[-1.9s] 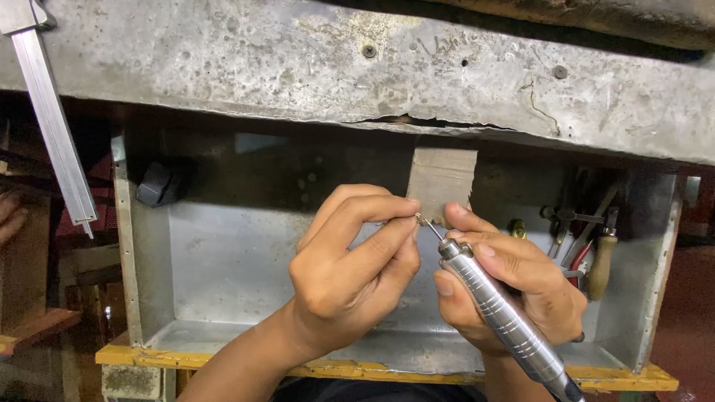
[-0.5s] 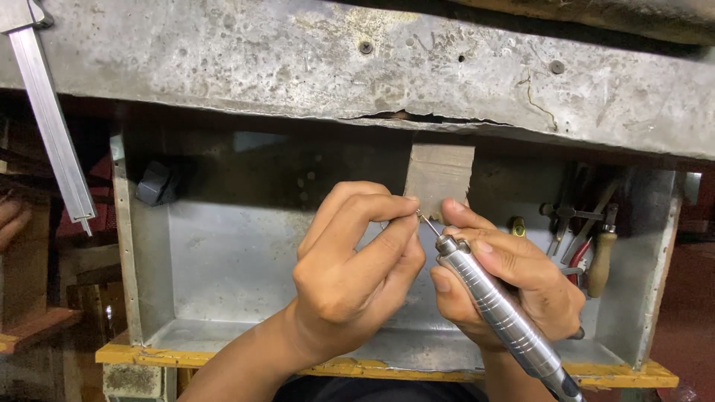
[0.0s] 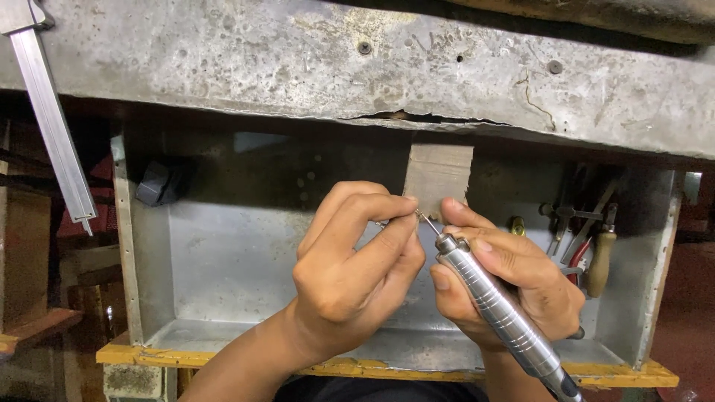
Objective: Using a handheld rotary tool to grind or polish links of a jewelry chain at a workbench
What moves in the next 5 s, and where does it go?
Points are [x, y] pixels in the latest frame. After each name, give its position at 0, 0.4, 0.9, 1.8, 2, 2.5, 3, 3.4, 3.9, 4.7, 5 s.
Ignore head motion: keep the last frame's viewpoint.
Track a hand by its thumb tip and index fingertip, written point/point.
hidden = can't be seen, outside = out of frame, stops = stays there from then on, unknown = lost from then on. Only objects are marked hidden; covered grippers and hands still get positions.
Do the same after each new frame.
silver rotary tool handpiece: [502, 313] [502, 313] [500, 314] [534, 316] [538, 317] [536, 311] [507, 309] [520, 312] [502, 311] stops
thin jewelry chain: [417, 212] [417, 213] [417, 214] [464, 297] [469, 292] [469, 298] [458, 315] [410, 224] [415, 210] stops
left hand: [406, 216]/[407, 225] [407, 217]/[408, 226] [408, 215]/[406, 227] [433, 296]/[442, 299] [436, 291]/[443, 292] [446, 309]/[448, 312] [446, 306]/[457, 323] [404, 221]/[410, 234] [405, 208]/[406, 217] stops
right hand: [432, 273]/[477, 251] [427, 271]/[475, 251] [427, 262]/[475, 253] [491, 296]/[479, 282] [500, 294]/[488, 283] [486, 278]/[483, 275] [473, 274]/[450, 261] [472, 278]/[505, 243] [438, 278]/[484, 250] stops

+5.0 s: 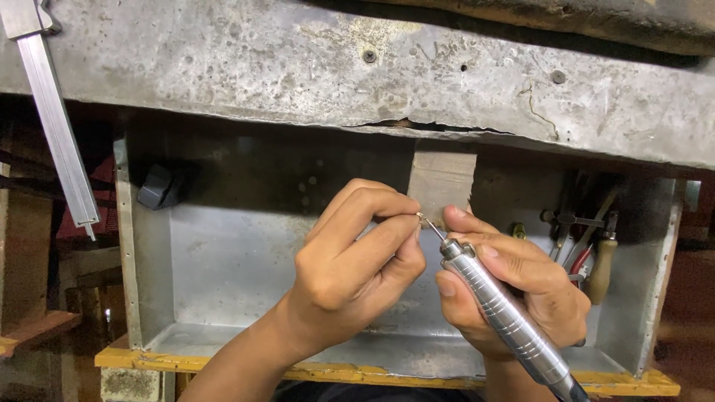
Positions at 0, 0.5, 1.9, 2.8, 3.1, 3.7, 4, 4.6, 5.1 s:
silver rotary tool handpiece: [507, 317] [507, 316] [508, 318] [509, 319] [509, 318] [510, 319] [522, 321] [531, 323] [543, 319]
thin jewelry chain: [420, 217] [420, 217] [423, 219] [423, 219] [423, 219] [423, 219] [417, 223] [464, 306] [468, 296]
left hand: [411, 217]/[409, 229] [413, 217]/[407, 236] [418, 223]/[407, 242] [417, 220]/[409, 243] [414, 219]/[406, 245] [417, 220]/[408, 243] [416, 220]/[410, 233] [441, 300]/[443, 308] [445, 304]/[451, 300]
right hand: [438, 281]/[483, 258] [439, 281]/[484, 258] [439, 281]/[483, 261] [441, 279]/[484, 261] [441, 281]/[484, 262] [438, 279]/[484, 260] [464, 281]/[509, 259] [493, 302]/[478, 283] [501, 277]/[490, 290]

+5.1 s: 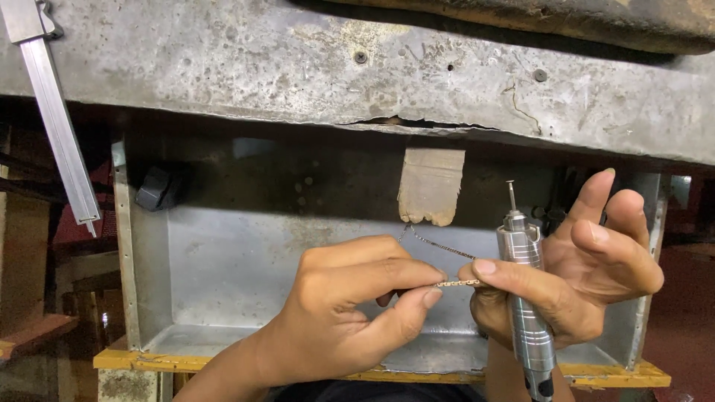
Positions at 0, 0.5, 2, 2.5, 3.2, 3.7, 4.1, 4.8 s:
silver rotary tool handpiece: [528, 304] [501, 301] stops
thin jewelry chain: [458, 284] [459, 303] [409, 208] stops
left hand: [435, 291]/[441, 287] [444, 309]/[456, 318] [401, 211]/[401, 217] [403, 213]/[397, 219] stops
right hand: [489, 265]/[479, 278] [478, 274]/[455, 273] [432, 272]/[473, 247] [433, 270]/[474, 245] [429, 269]/[471, 244] stops

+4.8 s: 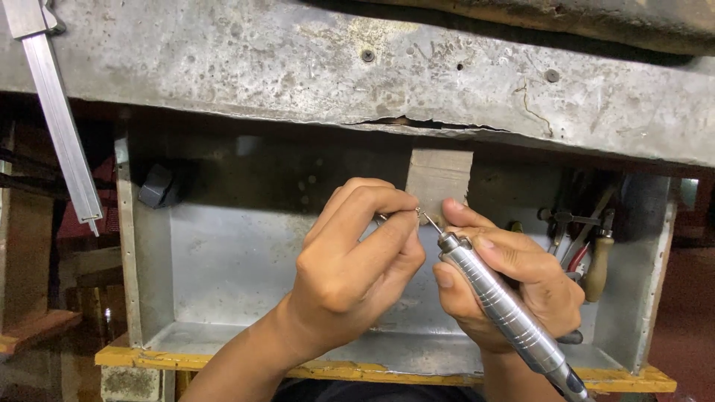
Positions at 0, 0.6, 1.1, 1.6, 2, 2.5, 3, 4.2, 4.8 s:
silver rotary tool handpiece: [505, 312] [503, 311] [508, 310] [507, 323] [529, 326] [529, 322] [504, 319] [512, 313] [511, 313]
thin jewelry chain: [418, 211] [417, 212] [418, 212] [445, 299] [461, 293] [461, 296] [461, 319] [422, 217] [423, 218]
left hand: [408, 216]/[405, 228] [412, 216]/[404, 228] [410, 217]/[406, 226] [434, 299]/[442, 305] [438, 294]/[442, 298] [439, 304]/[448, 303] [454, 316]/[459, 332] [421, 230]/[411, 229] [420, 227]/[413, 232]
right hand: [433, 271]/[479, 251] [433, 269]/[477, 249] [434, 276]/[481, 251] [461, 309]/[452, 268] [482, 296]/[476, 284] [484, 292]/[479, 287] [490, 286]/[468, 280] [448, 278]/[487, 255] [448, 277]/[485, 257]

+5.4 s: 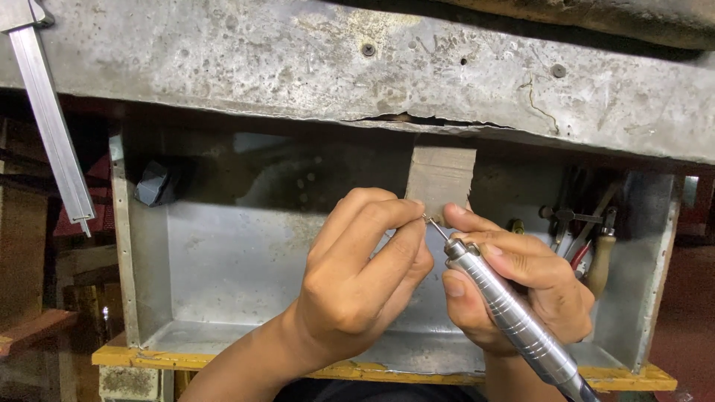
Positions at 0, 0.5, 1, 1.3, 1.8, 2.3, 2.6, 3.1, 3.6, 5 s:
silver rotary tool handpiece: [514, 314] [514, 314] [530, 317] [515, 319] [537, 321] [531, 314] [512, 314] [530, 316] [512, 314] [510, 311]
thin jewelry chain: [426, 218] [425, 217] [423, 222] [451, 294] [467, 297] [468, 298] [466, 311] [421, 240] [417, 217] [423, 217]
left hand: [418, 223]/[416, 231] [422, 224]/[416, 233] [418, 226]/[414, 232] [446, 285]/[445, 305] [441, 295]/[445, 300] [446, 310]/[449, 312] [449, 313]/[460, 328] [420, 242]/[419, 257] [415, 216]/[410, 227] [409, 220]/[408, 233]
right hand: [449, 277]/[488, 257] [448, 278]/[485, 256] [488, 285]/[527, 257] [471, 301]/[457, 267] [505, 282]/[482, 286] [482, 276]/[473, 278] [472, 266]/[458, 275] [479, 274]/[520, 246] [445, 283]/[488, 254] [439, 278]/[483, 253]

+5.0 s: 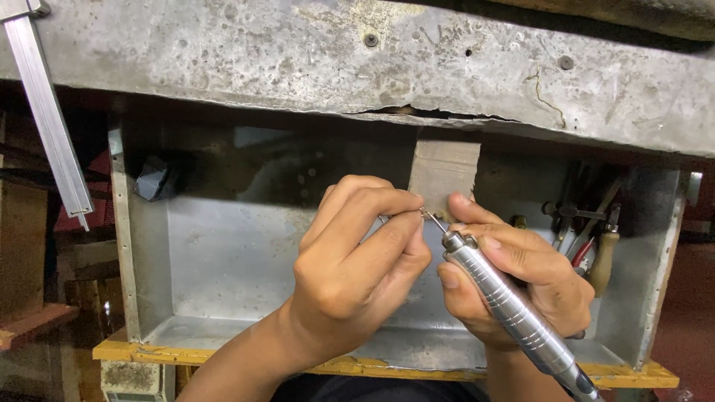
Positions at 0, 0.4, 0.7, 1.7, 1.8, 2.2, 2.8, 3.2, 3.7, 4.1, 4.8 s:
silver rotary tool handpiece: [513, 308] [514, 309] [514, 309] [514, 309] [515, 310] [527, 320] [541, 325] [542, 323] [514, 318] [538, 317] [511, 312]
thin jewelry chain: [425, 212] [424, 211] [424, 212] [424, 213] [424, 213] [436, 261] [468, 296] [473, 295] [468, 318] [430, 240] [428, 214]
left hand: [411, 216]/[409, 229] [411, 215]/[409, 229] [413, 214]/[408, 231] [415, 214]/[410, 231] [415, 214]/[410, 231] [429, 252]/[434, 269] [439, 295]/[445, 302] [445, 299]/[454, 305] [452, 317]/[465, 332] [423, 240]/[428, 248] [419, 215]/[424, 219]
right hand: [440, 275]/[486, 250] [442, 274]/[486, 251] [441, 276]/[484, 250] [439, 272]/[487, 248] [440, 275]/[485, 248] [476, 293]/[479, 265] [499, 304]/[491, 283] [499, 300]/[487, 281] [487, 297]/[462, 278] [491, 279]/[523, 242] [455, 279]/[492, 254]

